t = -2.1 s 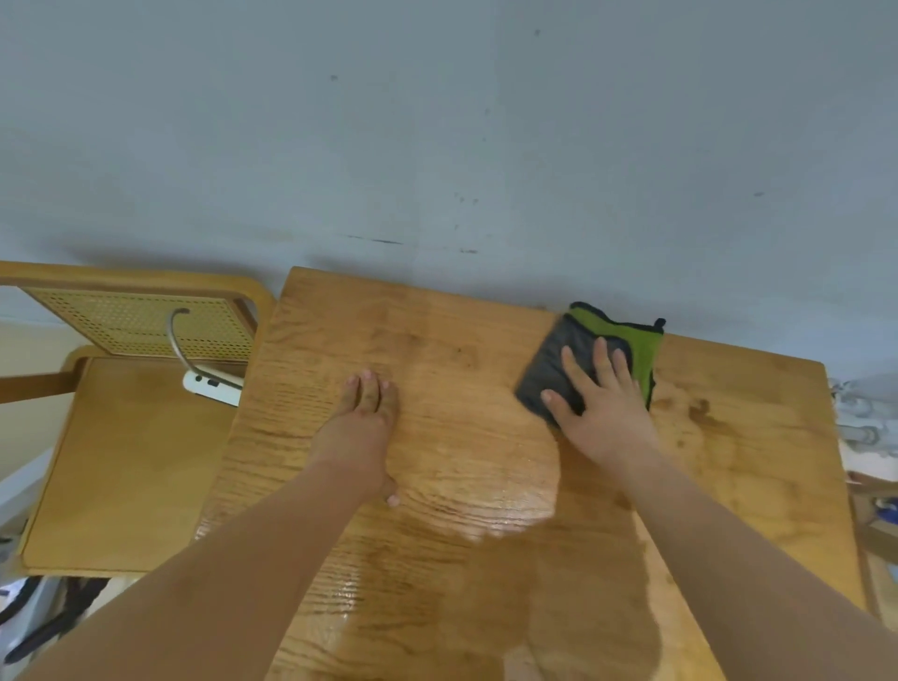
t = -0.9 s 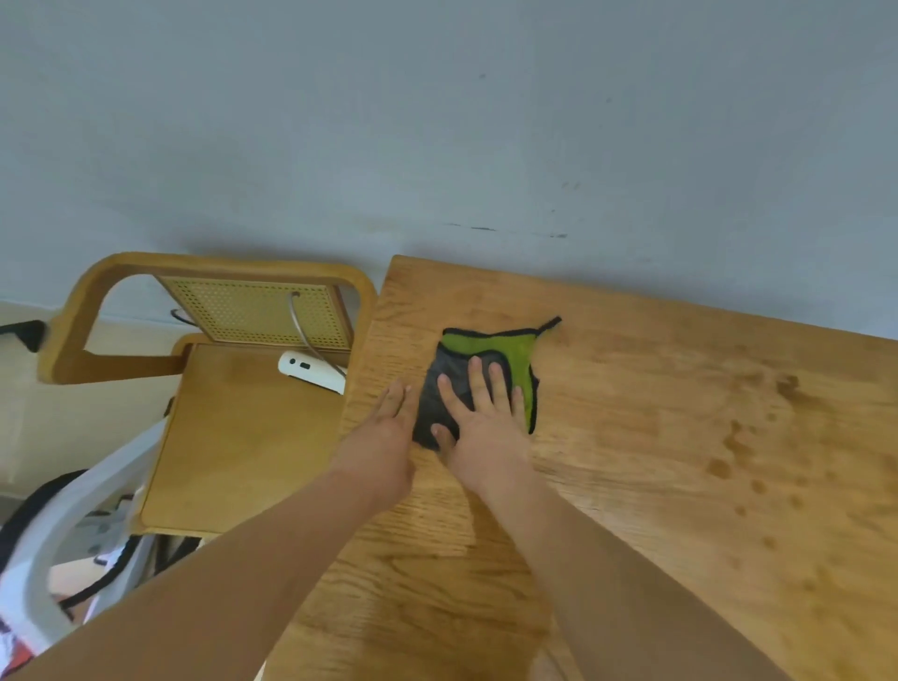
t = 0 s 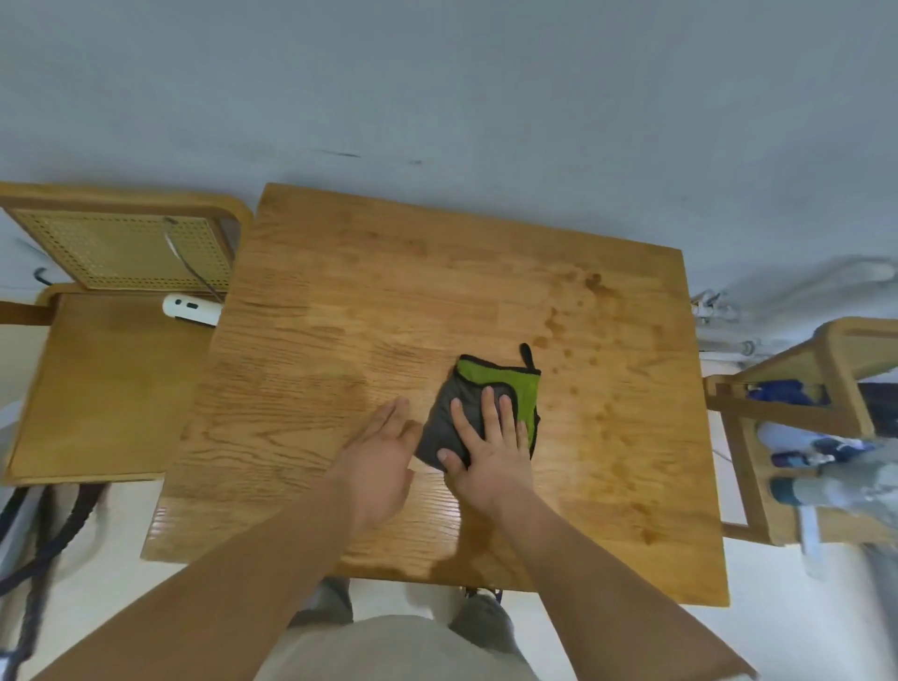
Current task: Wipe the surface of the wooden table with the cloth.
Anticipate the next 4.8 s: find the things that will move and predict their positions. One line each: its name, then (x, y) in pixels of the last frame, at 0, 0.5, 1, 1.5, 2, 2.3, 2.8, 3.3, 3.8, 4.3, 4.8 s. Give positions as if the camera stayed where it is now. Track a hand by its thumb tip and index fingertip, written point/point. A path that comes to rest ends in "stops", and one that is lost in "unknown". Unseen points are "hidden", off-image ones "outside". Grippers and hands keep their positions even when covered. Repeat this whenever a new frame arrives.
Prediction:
green and gray cleaning cloth: (481, 416) (635, 527) (612, 512) (708, 519) (560, 436) (590, 402) (612, 423) (544, 415) (654, 428) (581, 425) (528, 317)
left hand: (408, 461)/(419, 410) (591, 539)/(593, 487) (574, 548)/(578, 487) (624, 552)/(632, 496) (533, 457)/(527, 404) (537, 420)/(540, 381) (641, 470)/(653, 420) (576, 436)/(566, 393) (658, 478)/(681, 448) (584, 471)/(593, 436) (558, 339)/(553, 306)
right hand: (444, 448)/(458, 399) (609, 574)/(605, 515) (567, 550)/(577, 500) (670, 544)/(685, 494) (528, 484)/(523, 431) (556, 437)/(564, 388) (678, 438)/(684, 391) (682, 429)/(706, 379) (718, 425)/(699, 380) (668, 413)/(710, 340) (649, 406)/(705, 339)

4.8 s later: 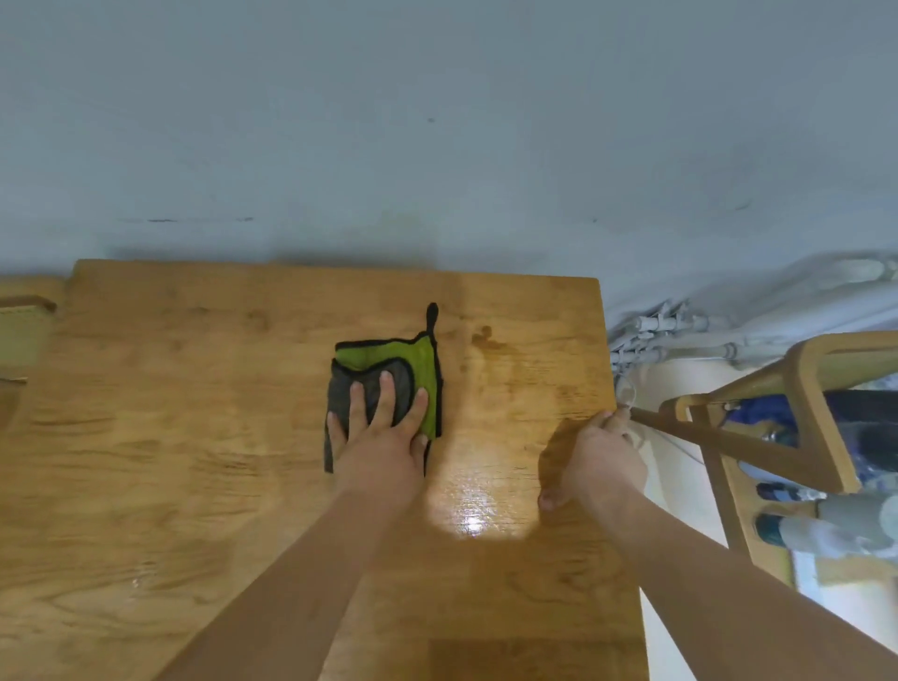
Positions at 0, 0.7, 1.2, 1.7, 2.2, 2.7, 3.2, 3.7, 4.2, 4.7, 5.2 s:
green and gray cleaning cloth: (384, 402) (419, 413) (436, 438) (379, 349) (508, 387) (469, 363) (451, 348) (445, 311) (580, 295) (484, 322) (582, 517)
left hand: (423, 426)/(419, 381) (449, 458)/(448, 411) (467, 490)/(471, 435) (419, 374)/(409, 331) (503, 438)/(528, 412) (492, 415)/(501, 369) (479, 391)/(486, 342) (470, 346)/(474, 306) (575, 331)/(602, 309) (511, 361)/(514, 320) (580, 585)/(609, 543)
right hand: (543, 503)/(617, 403) (541, 500)/(618, 400) (546, 457)/(609, 362) (548, 432)/(602, 337) (550, 434)/(602, 338) (552, 432)/(604, 338) (551, 428)/(604, 335) (550, 423)/(600, 331) (551, 425)/(601, 334) (546, 429)/(602, 338) (660, 522)/(641, 534)

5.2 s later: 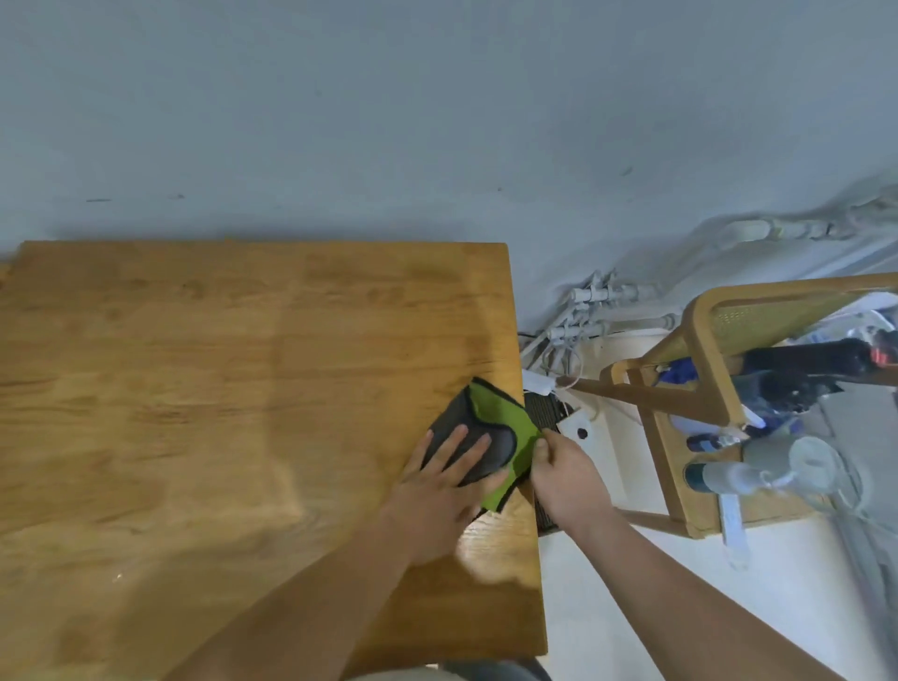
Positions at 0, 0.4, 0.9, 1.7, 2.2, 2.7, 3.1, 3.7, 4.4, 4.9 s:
green and gray cleaning cloth: (480, 447) (340, 417) (498, 577) outside (8, 643) outside outside outside outside outside
left hand: (476, 504)/(503, 467) (378, 450)/(370, 407) (478, 661)/(513, 623) outside outside/(40, 636) outside outside outside outside outside
right hand: (543, 443)/(529, 456) (523, 481)/(515, 483) (549, 562)/(551, 601) (66, 661)/(105, 652) (35, 680)/(51, 677) outside outside outside outside outside

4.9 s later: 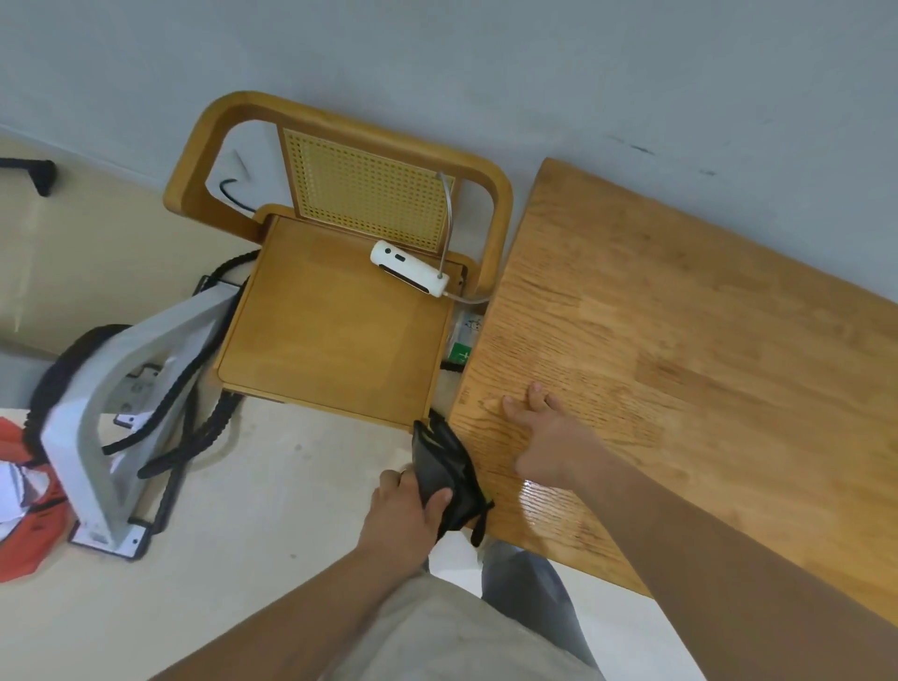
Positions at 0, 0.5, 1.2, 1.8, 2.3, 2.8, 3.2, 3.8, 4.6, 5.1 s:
green and gray cleaning cloth: (446, 475) (486, 373) (511, 308) (537, 208) (538, 214) (529, 236) (531, 235) (623, 202) (638, 219) (625, 207)
left hand: (441, 488)/(417, 482) (487, 381)/(448, 366) (517, 317)/(479, 296) (550, 198)/(519, 199) (547, 209)/(512, 201) (541, 228)/(503, 226) (537, 232)/(517, 242) (628, 193)/(609, 199) (640, 214)/(636, 197) (629, 194)/(604, 197)
right hand: (530, 460)/(505, 393) (543, 400)/(551, 352) (574, 297)/(582, 236) (582, 292)/(584, 209) (584, 291)/(584, 210) (580, 298)/(585, 210) (582, 306)/(586, 219) (583, 306)/(579, 226) (586, 294)/(609, 238) (686, 297)/(721, 225)

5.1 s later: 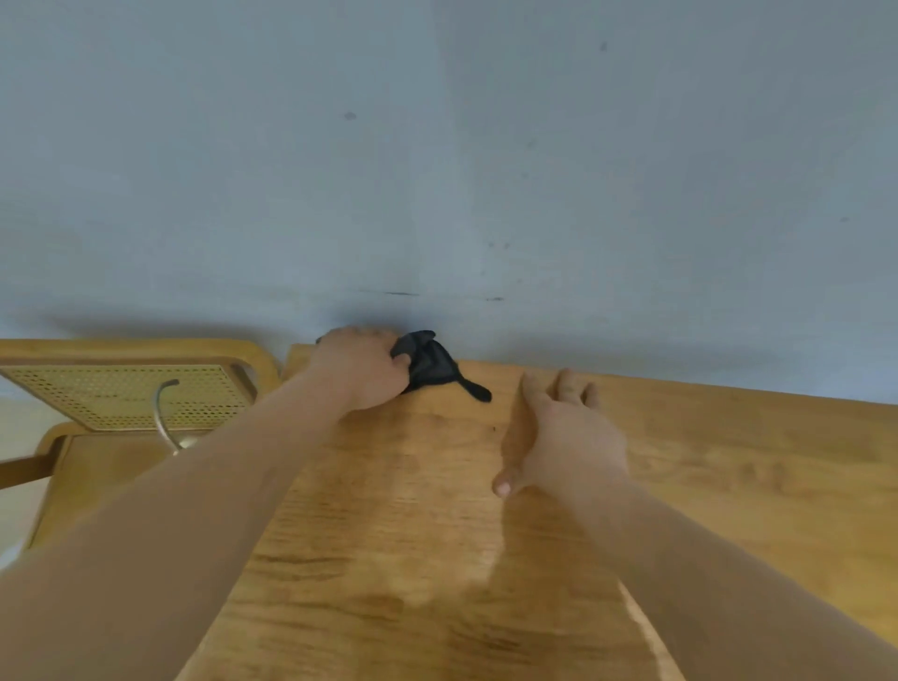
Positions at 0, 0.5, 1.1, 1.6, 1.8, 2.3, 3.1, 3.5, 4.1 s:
green and gray cleaning cloth: (411, 362) (486, 376) (524, 375) (516, 381) (533, 387) (741, 408) (750, 402) (653, 392) (851, 415)
left hand: (403, 351)/(387, 354) (480, 366)/(474, 361) (518, 375)/(514, 356) (506, 381)/(498, 364) (524, 382)/(517, 353) (744, 410)/(711, 381) (742, 410)/(714, 384) (645, 382)/(626, 384) (861, 409)/(828, 385)
right hand: (498, 490)/(530, 364) (503, 486)/(546, 365) (499, 490)/(548, 366) (498, 486)/(553, 363) (528, 484)/(579, 373) (756, 501)/(773, 392) (756, 501)/(769, 396) (759, 497)/(769, 392) outside

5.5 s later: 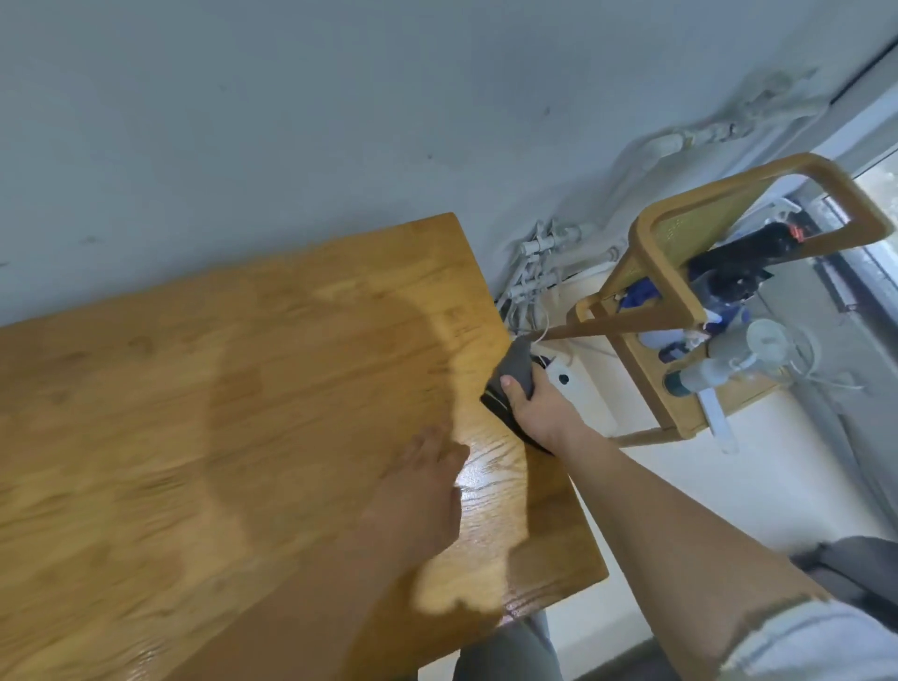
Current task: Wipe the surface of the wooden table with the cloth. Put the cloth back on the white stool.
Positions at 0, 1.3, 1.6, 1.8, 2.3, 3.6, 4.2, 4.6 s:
green and gray cleaning cloth: (516, 390) (434, 660) outside outside outside outside outside outside
right hand: (505, 373)/(526, 363) (422, 644)/(438, 646) outside outside (337, 673)/outside outside outside outside

